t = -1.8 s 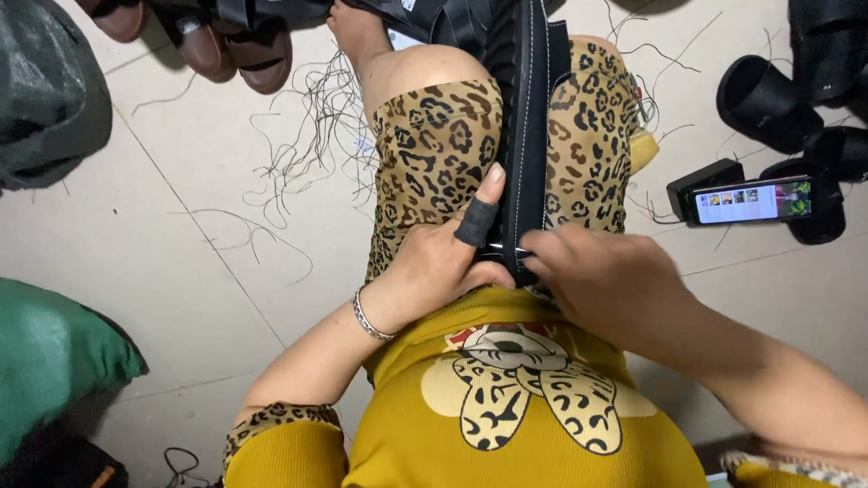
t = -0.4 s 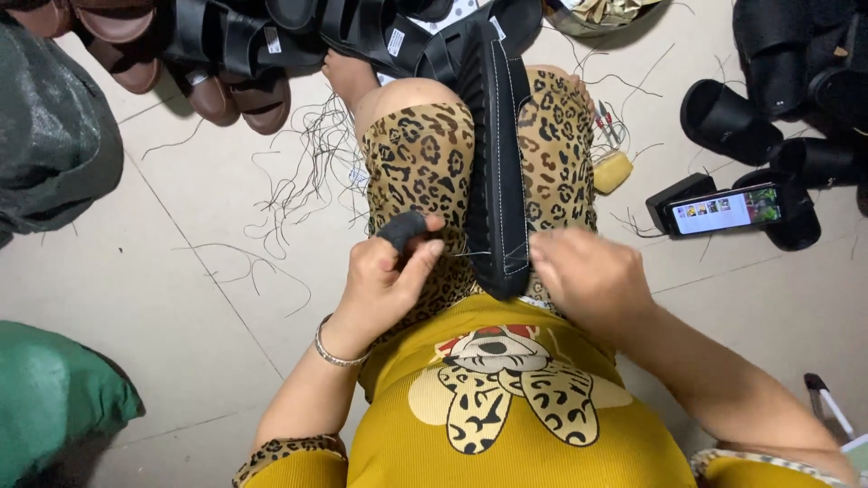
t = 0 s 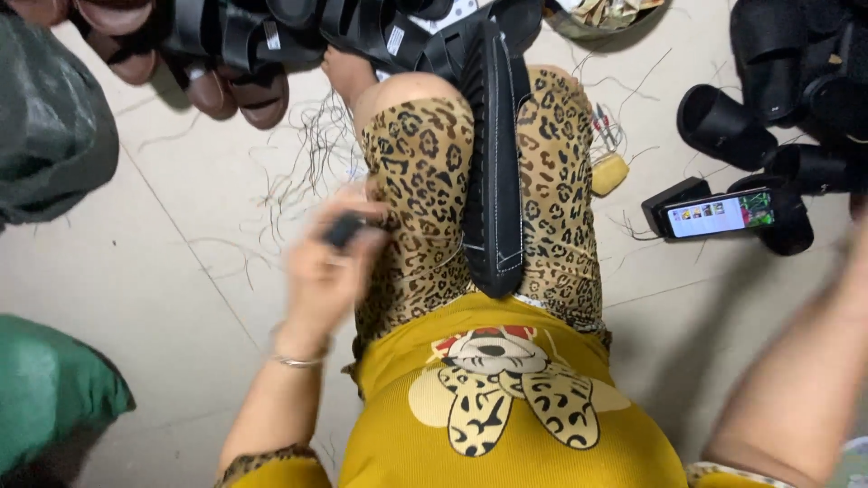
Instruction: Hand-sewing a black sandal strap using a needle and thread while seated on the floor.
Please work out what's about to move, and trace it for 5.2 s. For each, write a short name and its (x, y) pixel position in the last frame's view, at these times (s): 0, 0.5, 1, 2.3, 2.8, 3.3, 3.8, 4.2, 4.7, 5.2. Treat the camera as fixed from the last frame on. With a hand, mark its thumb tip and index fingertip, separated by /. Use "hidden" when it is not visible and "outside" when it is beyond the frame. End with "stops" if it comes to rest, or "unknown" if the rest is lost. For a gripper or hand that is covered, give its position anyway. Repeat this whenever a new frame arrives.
sewing awl needle: hidden hidden hidden (649, 262) hidden hidden hidden (664, 208) (552, 242) (561, 243)
thin sewing thread: (468, 247) (468, 250) (469, 253) (480, 246) (483, 244) (467, 247) (478, 266) (475, 258) hidden hidden
left hand: (372, 228)/(372, 232) (481, 283)/(454, 299) (420, 246)/(400, 191) (445, 238)/(442, 210) (427, 231)/(426, 204) (358, 223)/(363, 225) (482, 295)/(445, 294) (366, 252)/(373, 227) (489, 292)/(488, 197) (494, 293)/(487, 202)
right hand: (772, 158)/(788, 148) (590, 233)/(565, 278) (575, 262)/(552, 243) (635, 277)/(609, 229) (564, 271)/(556, 247) (748, 148)/(758, 134) (594, 250)/(571, 278) (658, 183)/(680, 138) (567, 274)/(523, 249) (570, 273)/(527, 252)

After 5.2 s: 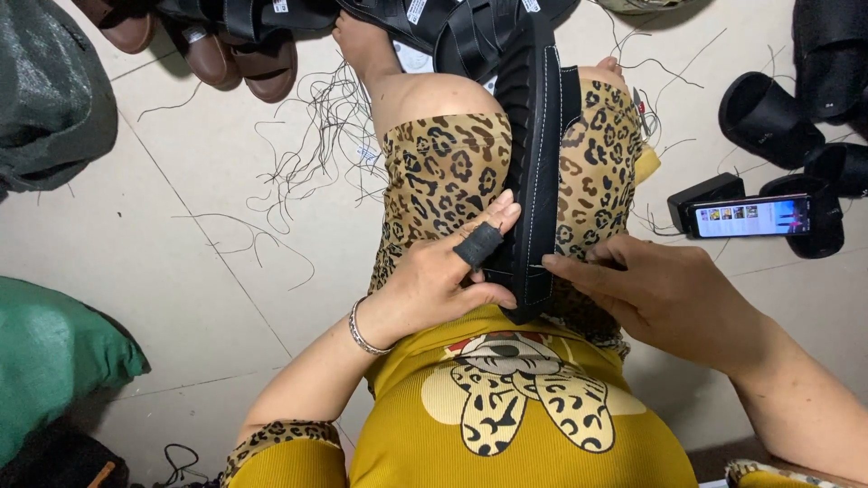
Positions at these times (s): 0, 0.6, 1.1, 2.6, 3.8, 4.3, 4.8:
black sandal with white stitching: (534, 174) (530, 172) (527, 190) (527, 190) (536, 185) (541, 176) (530, 182)
sewing awl needle: (590, 259) (535, 259) hidden hidden hidden (589, 256) (561, 255)
thin sewing thread: hidden (496, 266) (555, 270) (494, 262) hidden hidden (506, 265)
left hand: (512, 304)/(513, 210) (507, 281)/(489, 220) (484, 273)/(490, 254) (361, 243)/(375, 249) (506, 297)/(513, 200) (513, 298)/(520, 195) (481, 257)/(471, 255)
right hand: (596, 290)/(552, 267) (550, 272)/(544, 246) (649, 285)/(620, 238) outside (581, 288)/(552, 255) (603, 293)/(555, 260) (556, 265)/(554, 231)

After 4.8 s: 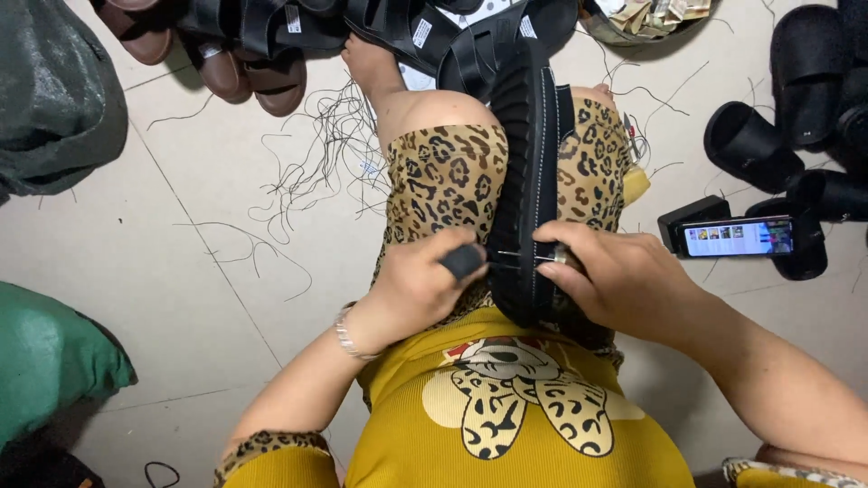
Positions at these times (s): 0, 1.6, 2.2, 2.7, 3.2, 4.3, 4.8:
sewing awl needle: (556, 256) hidden (677, 216) (627, 239) (591, 255) (632, 253) hidden
thin sewing thread: (503, 264) hidden (505, 264) (498, 247) hidden (496, 236) (518, 247)
left hand: (479, 258)/(469, 256) (390, 235)/(398, 217) (501, 283)/(470, 311) (478, 265)/(469, 192) (513, 289)/(513, 193) (462, 232)/(460, 194) (481, 251)/(488, 219)
right hand: (551, 266)/(549, 233) (863, 181)/outside (624, 243)/(621, 281) (587, 271)/(558, 229) (596, 287)/(550, 243) (612, 285)/(595, 261) (598, 246)/(592, 222)

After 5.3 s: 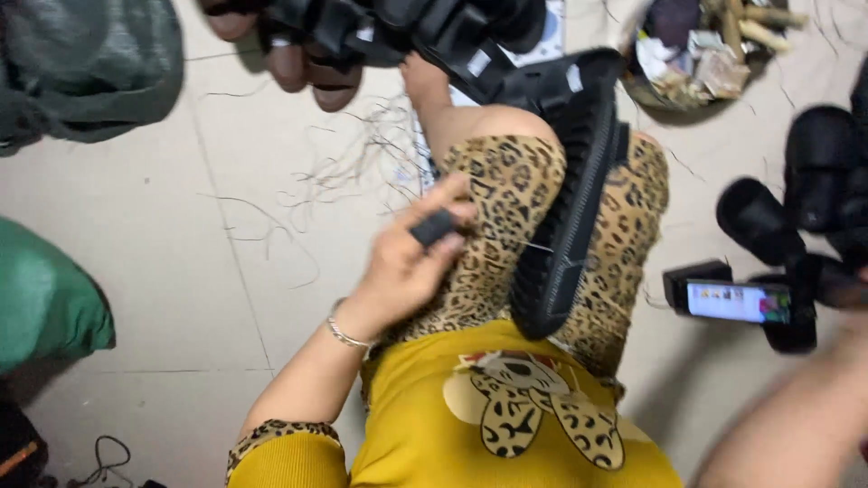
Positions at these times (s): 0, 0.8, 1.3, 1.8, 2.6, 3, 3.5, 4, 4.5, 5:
black sandal with white stitching: (570, 214) (570, 214) (568, 228) (537, 243) (553, 252) (553, 247) (554, 254) (551, 247) stops
sewing awl needle: hidden hidden (565, 265) (543, 316) (583, 326) (585, 335) (563, 324) (561, 313) stops
thin sewing thread: (537, 247) (535, 283) hidden hidden hidden hidden (517, 308) stops
left hand: (455, 237)/(468, 214) (496, 319)/(505, 331) (511, 309)/(502, 245) (507, 351)/(489, 259) (517, 341)/(532, 248) (519, 343)/(534, 253) (398, 237)/(399, 221) (466, 318)/(470, 316) (487, 302)/(499, 277) (485, 302)/(491, 298)
right hand: (858, 255)/(841, 236) (665, 222)/(659, 262) (536, 254)/(585, 194) (510, 308)/(558, 248) (571, 344)/(554, 316) (574, 375)/(556, 318) (546, 332)/(555, 308) (547, 320)/(559, 297) (543, 326)/(552, 277) (545, 326)/(558, 277)

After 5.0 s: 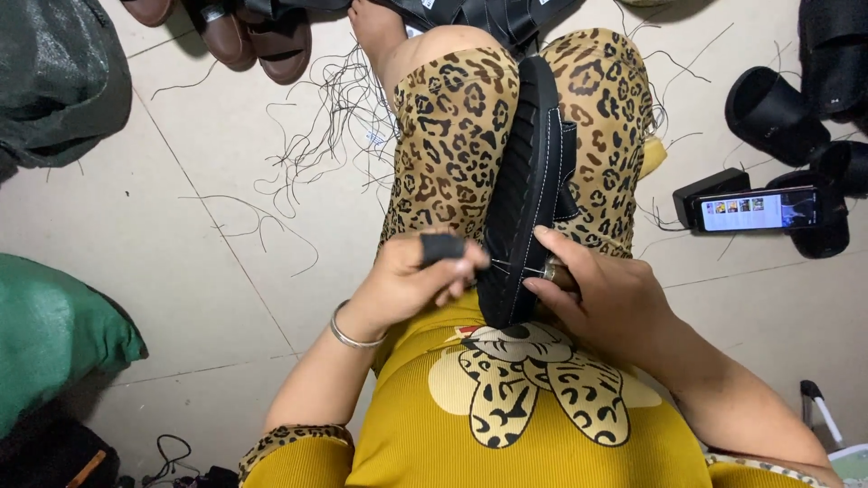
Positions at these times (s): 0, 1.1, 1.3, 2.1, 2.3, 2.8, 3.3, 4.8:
sewing awl needle: (548, 272) (589, 277) (574, 300) hidden hidden hidden (579, 260) hidden
thin sewing thread: (496, 264) (495, 255) (472, 274) (509, 269) (524, 269) (536, 269) (489, 247) (498, 243)
left hand: (462, 269)/(468, 263) (349, 220)/(343, 221) (250, 196)/(243, 182) (481, 282)/(450, 287) (452, 293)/(480, 292) (333, 58)/(369, 69) (438, 230)/(422, 151) (478, 232)/(476, 197)
right hand: (535, 285)/(543, 228) (597, 280)/(600, 284) (596, 337)/(580, 339) unknown

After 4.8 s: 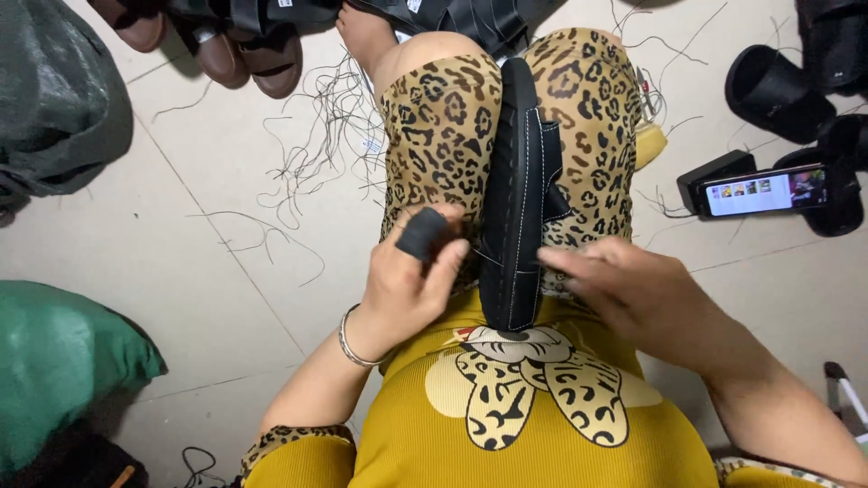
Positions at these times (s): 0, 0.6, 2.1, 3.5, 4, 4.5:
sewing awl needle: hidden (509, 256) (595, 270) (639, 207) (578, 243) (522, 250)
thin sewing thread: (486, 256) hidden (498, 257) (563, 239) (493, 242) (499, 248)
left hand: (465, 246)/(459, 211) (512, 289)/(485, 194) (518, 310)/(515, 304) (293, 64)/(330, 83) (511, 276)/(498, 157) (520, 278)/(506, 165)
right hand: (581, 286)/(550, 256) (530, 261)/(542, 260) (557, 290)/(554, 295) (612, 219)/(629, 251) (584, 281)/(542, 249) (554, 283)/(544, 246)

